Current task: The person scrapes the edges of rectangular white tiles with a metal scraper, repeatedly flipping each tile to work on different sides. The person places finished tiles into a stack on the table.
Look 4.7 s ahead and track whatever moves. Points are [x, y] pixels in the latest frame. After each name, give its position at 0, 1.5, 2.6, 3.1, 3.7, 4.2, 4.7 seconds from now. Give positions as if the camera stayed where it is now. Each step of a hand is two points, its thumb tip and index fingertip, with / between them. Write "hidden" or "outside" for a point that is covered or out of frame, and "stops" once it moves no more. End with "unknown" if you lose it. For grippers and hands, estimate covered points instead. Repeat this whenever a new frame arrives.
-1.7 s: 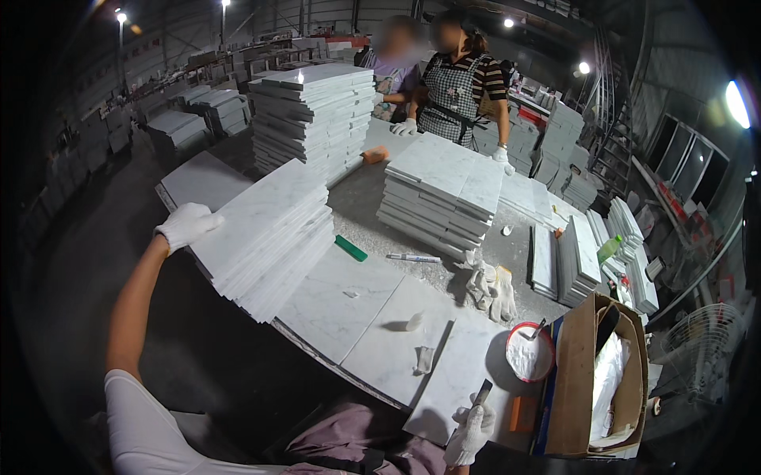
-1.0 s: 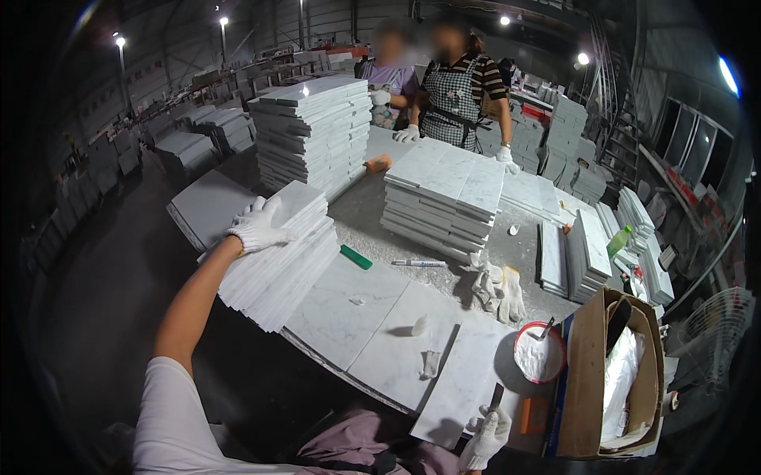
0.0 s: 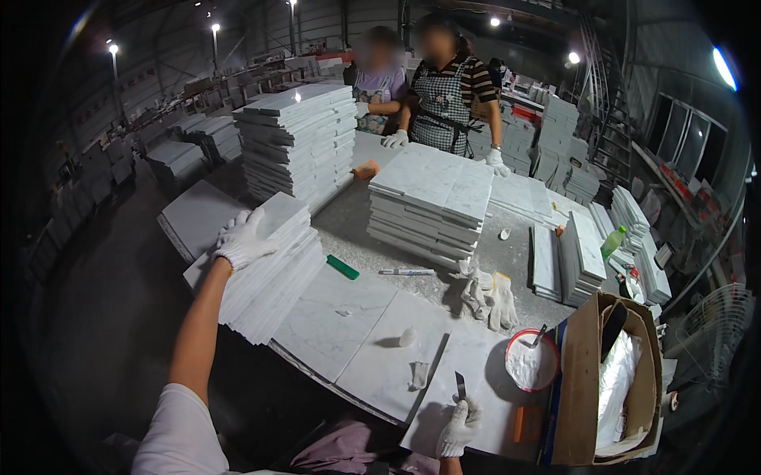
metal scraper blade: [460, 386] [479, 322] [482, 409] [486, 416] stops
left hand: [273, 250]/[256, 211] [243, 328]/[229, 301] [387, 441]/[383, 437] [399, 463]/[395, 456] [393, 471]/[388, 463] [399, 471]/[395, 465] outside/[401, 470]
right hand: [463, 403]/[463, 397] [491, 352]/[500, 332] [468, 424]/[480, 406] [470, 428]/[472, 422] stops

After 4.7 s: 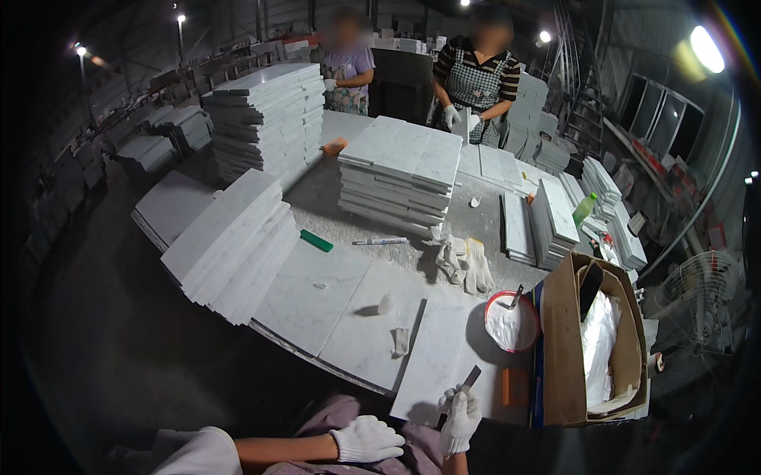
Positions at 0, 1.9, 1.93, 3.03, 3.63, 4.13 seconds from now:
metal scraper blade: [470, 380] [454, 310] [455, 311] [488, 351] stops
left hand: [402, 451]/[394, 443] [530, 439]/[528, 438] [532, 448]/[531, 446] [414, 416]/[420, 401] [470, 339]/[471, 309] [419, 457]/[448, 424]
right hand: [460, 392]/[459, 387] [443, 329]/[446, 325] [442, 329]/[445, 324] [482, 367]/[484, 360] stops

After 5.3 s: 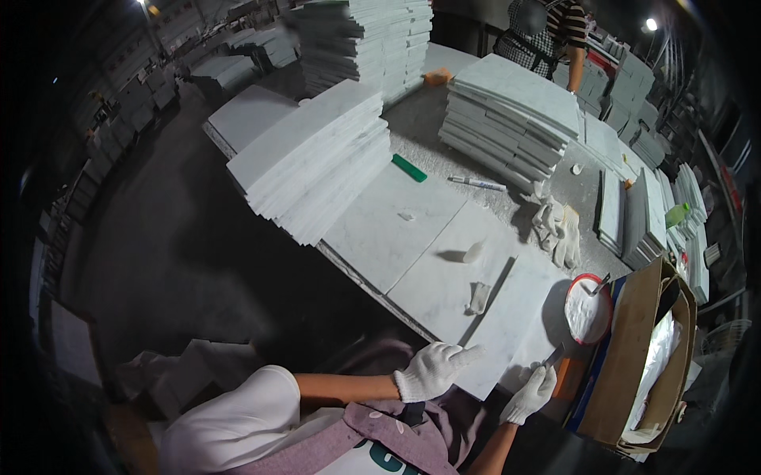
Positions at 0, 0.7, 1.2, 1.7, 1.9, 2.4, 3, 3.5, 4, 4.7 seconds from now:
metal scraper blade: [554, 356] [522, 326] [520, 323] [542, 345] [558, 363] [551, 358] [550, 358] [515, 339] [512, 358] [543, 356]
left hand: [467, 367]/[482, 346] [492, 331]/[488, 300] [502, 335]/[500, 310] [469, 334]/[476, 313] [457, 361]/[473, 340] [462, 412]/[486, 396] [464, 357]/[477, 327] [483, 342]/[478, 324] [469, 361]/[470, 330] [521, 342]/[535, 309]
right hand: [542, 368]/[544, 362] [518, 343]/[515, 340] [513, 338]/[512, 337] [532, 357]/[527, 353] [545, 372]/[541, 366] [537, 371]/[535, 365] [537, 371]/[534, 364] [508, 356]/[506, 353] [505, 374]/[500, 370] [534, 370]/[529, 368]

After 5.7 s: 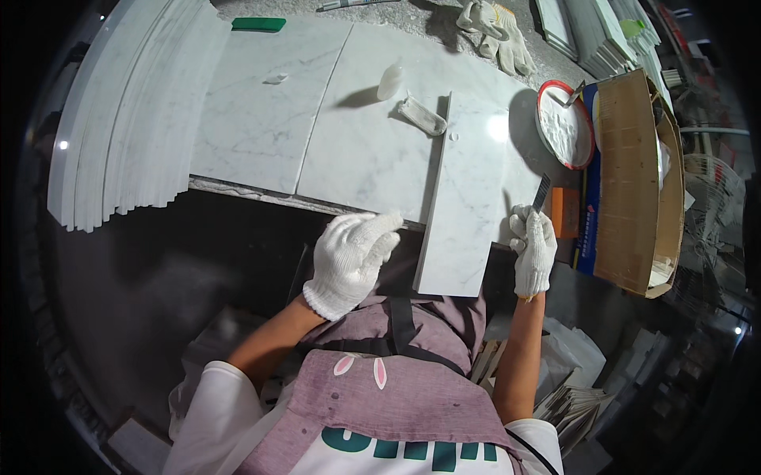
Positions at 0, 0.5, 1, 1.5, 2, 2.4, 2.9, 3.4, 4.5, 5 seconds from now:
metal scraper blade: [541, 194] [544, 197] [545, 196] [543, 193] [543, 193] [545, 196] [548, 197] [547, 199] [531, 196] [572, 164]
left hand: [394, 237]/[395, 218] [349, 224]/[351, 199] [348, 212]/[344, 204] [349, 203]/[348, 192] [363, 218]/[369, 199] [358, 222]/[364, 206] [371, 233]/[364, 224] [374, 229]/[372, 217] [469, 204]/[481, 178] [468, 203]/[479, 182]
right hand: [534, 213]/[525, 210] [537, 215]/[528, 213] [537, 212]/[529, 210] [535, 211]/[527, 208] [534, 211]/[528, 208] [537, 213]/[529, 210] [540, 215]/[531, 212] [540, 218]/[531, 214] [525, 216]/[519, 209] [575, 189]/[578, 175]

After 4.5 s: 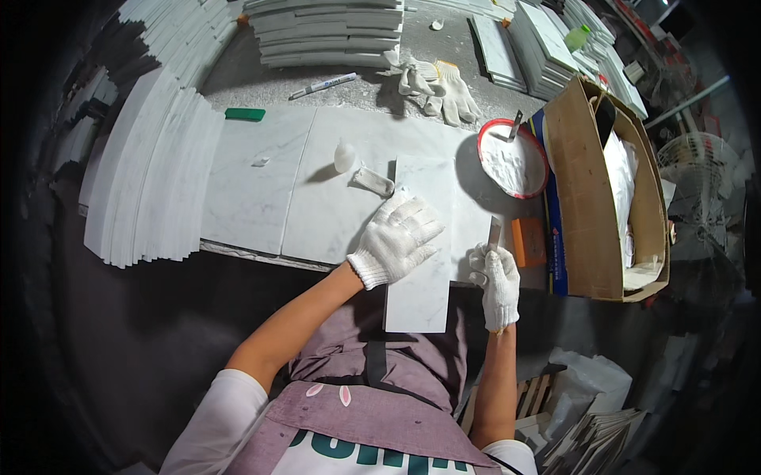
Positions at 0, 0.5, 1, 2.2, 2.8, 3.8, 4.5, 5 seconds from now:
metal scraper blade: [493, 233] [526, 194] [506, 182] [497, 200] [478, 222] [474, 208] [473, 209] [535, 174]
right hand: [490, 253]/[485, 247] [532, 216]/[536, 203] [514, 195]/[519, 184] [511, 217]/[510, 206] [489, 241]/[493, 229] [482, 225]/[488, 214] [483, 227]/[487, 216] [536, 200]/[544, 188]

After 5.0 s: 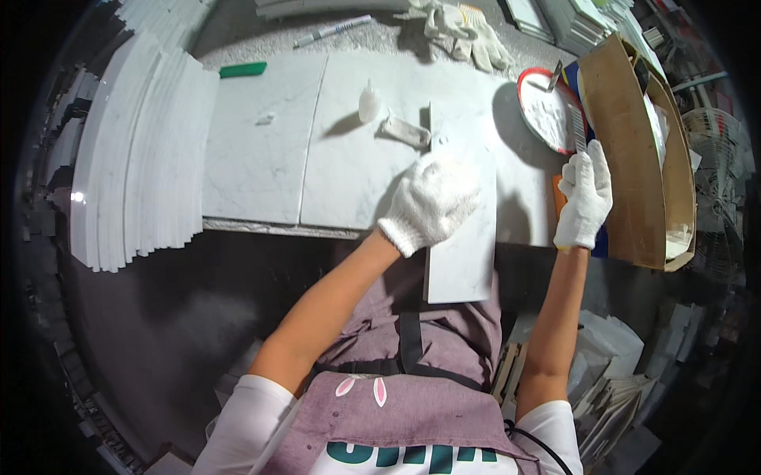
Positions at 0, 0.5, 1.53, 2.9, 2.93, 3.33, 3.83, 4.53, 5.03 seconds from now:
metal scraper blade: [578, 131] [565, 193] [494, 167] [490, 150] [489, 152] [495, 153] [505, 164] [510, 147] [511, 146]
small translucent glue bottle: [369, 104] [369, 104] [392, 152] [400, 152] [400, 152] [399, 152] [405, 151] [458, 130] [461, 131]
left hand: [474, 201]/[478, 188] [423, 176]/[405, 150] [400, 155]/[379, 141] [406, 155]/[385, 145] [407, 154]/[386, 145] [407, 156]/[387, 144] [406, 157]/[395, 134] [427, 142]/[450, 115] [429, 138]/[448, 118]
right hand: [581, 159]/[586, 146] [554, 205]/[544, 197] [499, 183]/[499, 162] [500, 175]/[495, 150] [498, 175]/[492, 150] [502, 177]/[499, 152] [506, 188]/[509, 162] [507, 172]/[516, 152] [506, 171]/[515, 152]

